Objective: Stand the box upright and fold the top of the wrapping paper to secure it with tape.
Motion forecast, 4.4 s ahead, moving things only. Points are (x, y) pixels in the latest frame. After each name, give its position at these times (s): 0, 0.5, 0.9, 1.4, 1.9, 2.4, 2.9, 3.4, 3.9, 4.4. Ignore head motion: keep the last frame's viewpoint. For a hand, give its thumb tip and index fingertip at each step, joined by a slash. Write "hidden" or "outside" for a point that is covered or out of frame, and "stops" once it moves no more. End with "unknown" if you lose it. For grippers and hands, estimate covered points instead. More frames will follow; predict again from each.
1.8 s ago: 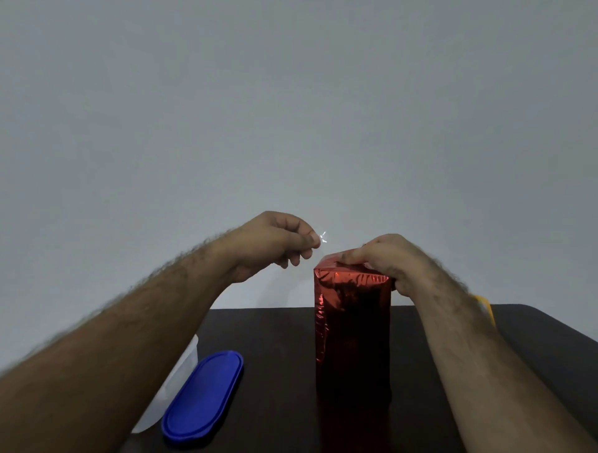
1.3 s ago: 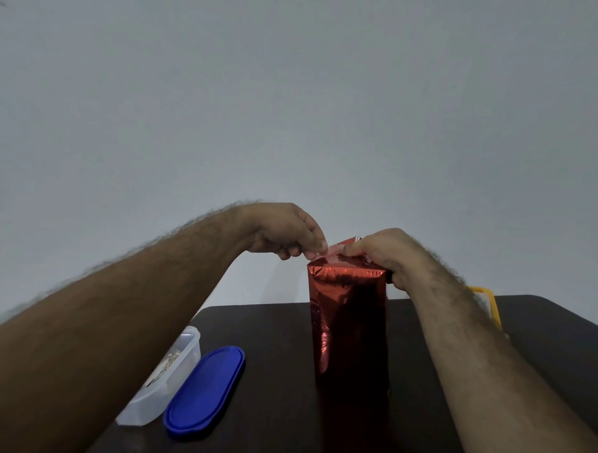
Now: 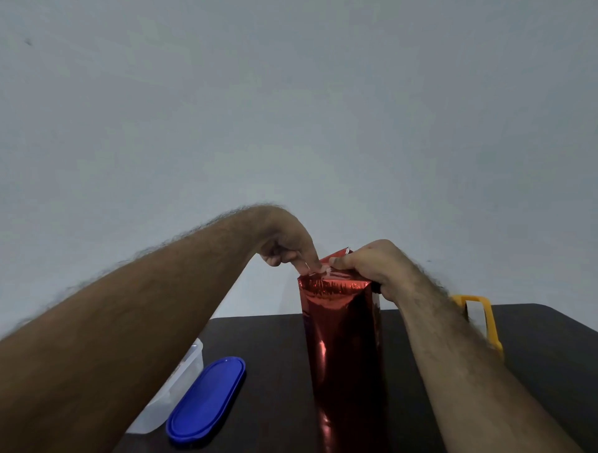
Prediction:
left hand: (318, 274)/(304, 266) (333, 258)/(303, 261) (321, 252)/(300, 264) (335, 256)/(337, 263) (332, 249)/(335, 255) (333, 246)/(335, 254) (335, 247)/(336, 244) (334, 251)/(338, 248) (325, 267)/(338, 265) (325, 258)/(338, 249)
right hand: (328, 264)/(346, 265) (332, 265)/(346, 266) (333, 258)/(344, 264) (357, 253)/(351, 256) (349, 229)/(346, 240) (347, 249)/(348, 240) (341, 245)/(346, 237) (349, 282)/(346, 255) (350, 276)/(344, 262) (358, 265)/(345, 259)

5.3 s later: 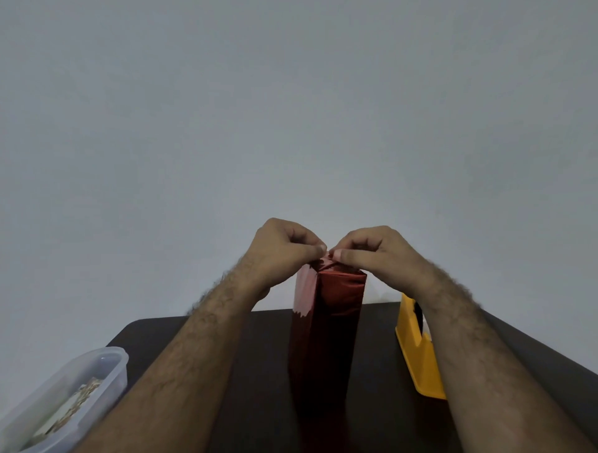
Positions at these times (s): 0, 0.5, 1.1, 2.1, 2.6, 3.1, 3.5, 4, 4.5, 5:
piece of clear tape: hidden hidden hidden hidden hidden hidden (436, 339) (440, 371) (368, 237) (338, 245)
right hand: (337, 253)/(334, 257) (338, 261)/(339, 258) (343, 258)/(339, 247) (451, 338)/(450, 341) (442, 327)/(454, 322) (440, 350)/(456, 346) (437, 346)/(458, 349) (433, 372)/(456, 373) (373, 239)/(373, 238) (341, 250)/(348, 248)

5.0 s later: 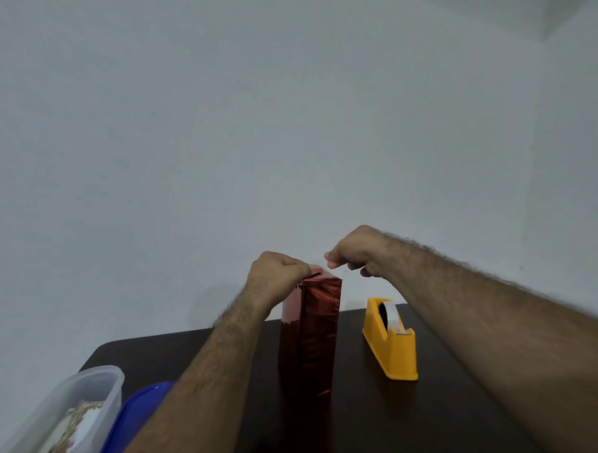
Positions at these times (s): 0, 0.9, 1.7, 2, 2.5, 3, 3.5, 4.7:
red foil-wrapped box: (309, 334) (312, 333) (309, 334) (309, 333) (310, 334) (312, 333) (311, 331) (330, 336)
piece of clear tape: (326, 258) (322, 272) (319, 272) hidden hidden hidden hidden hidden
left hand: (311, 266)/(310, 268) (311, 268)/(312, 268) (307, 268)/(308, 272) (303, 270)/(301, 276) (305, 268)/(310, 269) (307, 268)/(311, 271) (294, 254)/(296, 245) (319, 302)/(304, 302)
right hand: (329, 262)/(334, 260) (328, 261)/(328, 265) (330, 275)/(351, 278) (358, 271)/(359, 295) (321, 259)/(323, 285) (333, 263)/(325, 284) (302, 279)/(325, 265) (352, 290)/(344, 284)

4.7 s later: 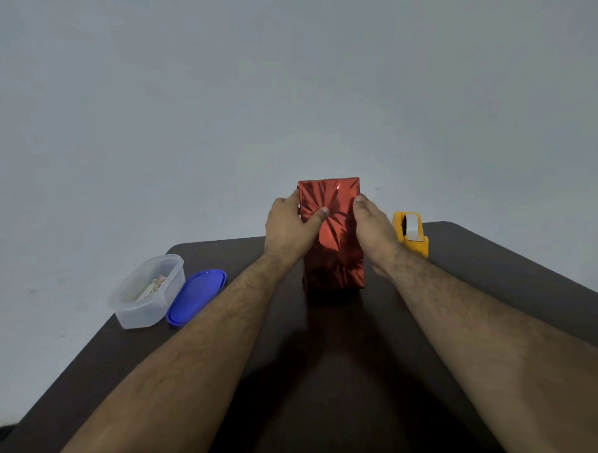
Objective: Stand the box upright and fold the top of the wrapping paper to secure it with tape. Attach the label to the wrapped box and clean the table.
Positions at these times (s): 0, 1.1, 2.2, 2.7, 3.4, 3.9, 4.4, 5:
red foil-wrapped box: (332, 235) (330, 269) stops
gift label with decorative border: hidden hidden hidden hidden (148, 268) (179, 244) (190, 257) (203, 269)
clear plastic container: (149, 291) (149, 291) (149, 291) (154, 295) (148, 294) (126, 281) stops
left hand: (326, 207)/(314, 208) (299, 245)/(310, 249) (194, 246)/(197, 234) (169, 298)/(104, 253) (171, 306)/(111, 257) (156, 261)/(143, 244) (172, 268)/(172, 268) (188, 278)/(188, 274)
right hand: (360, 198)/(358, 194) (338, 236)/(326, 247) (242, 226)/(247, 243) (147, 291)/(150, 286) (154, 251)/(148, 252) (203, 242)/(201, 238) (218, 274)/(223, 263) (209, 278)/(213, 262)

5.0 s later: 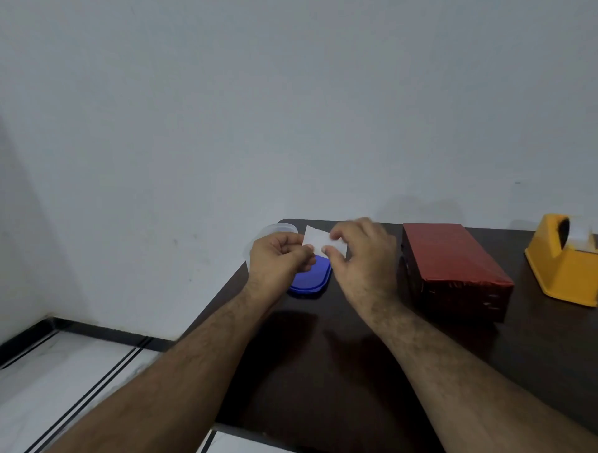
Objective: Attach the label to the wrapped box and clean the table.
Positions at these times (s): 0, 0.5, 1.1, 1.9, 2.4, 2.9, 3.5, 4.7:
gift label with decorative border: (322, 242) (326, 237) (326, 240) (325, 243) (313, 244) (312, 238) (325, 232) (341, 247)
white label backing paper: hidden hidden hidden (331, 242) (346, 254) (360, 281) (373, 283) (373, 283)
left hand: (307, 249)/(307, 245) (312, 253)/(317, 246) (315, 249)/(321, 251) (310, 248)/(318, 251) (288, 238)/(299, 242) (282, 233)/(292, 235) (321, 239)/(315, 248) (319, 221)/(316, 197)
right hand: (327, 252)/(334, 237) (327, 253)/(326, 244) (326, 253)/(324, 245) (343, 250)/(337, 253) (367, 252)/(370, 259) (384, 266)/(381, 262) (331, 231)/(333, 242) (360, 225)/(358, 235)

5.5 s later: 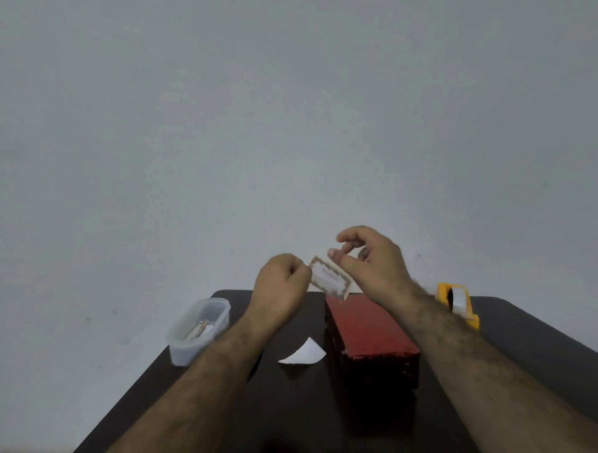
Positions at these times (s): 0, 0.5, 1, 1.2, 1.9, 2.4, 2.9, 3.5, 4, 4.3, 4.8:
gift label with decorative border: (329, 278) (344, 261) (347, 268) (348, 279) (348, 298) (350, 303) stops
blue oval lid: (240, 347) (240, 347) (240, 347) (240, 347) (240, 347) (240, 347) (240, 347) (240, 347) (240, 347) (231, 350) (240, 322)
clear plastic container: (199, 332) (199, 332) (199, 332) (199, 332) (199, 332) (199, 332) (199, 332) (199, 332) (199, 332) (206, 326) (222, 334)
left hand: (302, 269)/(298, 286) (323, 268)/(327, 272) (326, 277)/(330, 278) (329, 285)/(326, 289) (331, 298)/(331, 307) (333, 298)/(330, 310) (336, 296)/(337, 290) (318, 284)/(324, 280) (217, 310)/(200, 302) (207, 316)/(191, 317) (212, 314)/(215, 321)
right hand: (331, 250)/(338, 243) (368, 260)/(368, 267) (362, 274)/(364, 276) (364, 282)/(369, 284) (365, 298)/(374, 299) (368, 306)/(374, 303) (359, 304)/(354, 299) (370, 286)/(361, 289) (241, 329)/(262, 324) (220, 346)/(257, 335) (234, 299)/(248, 304)

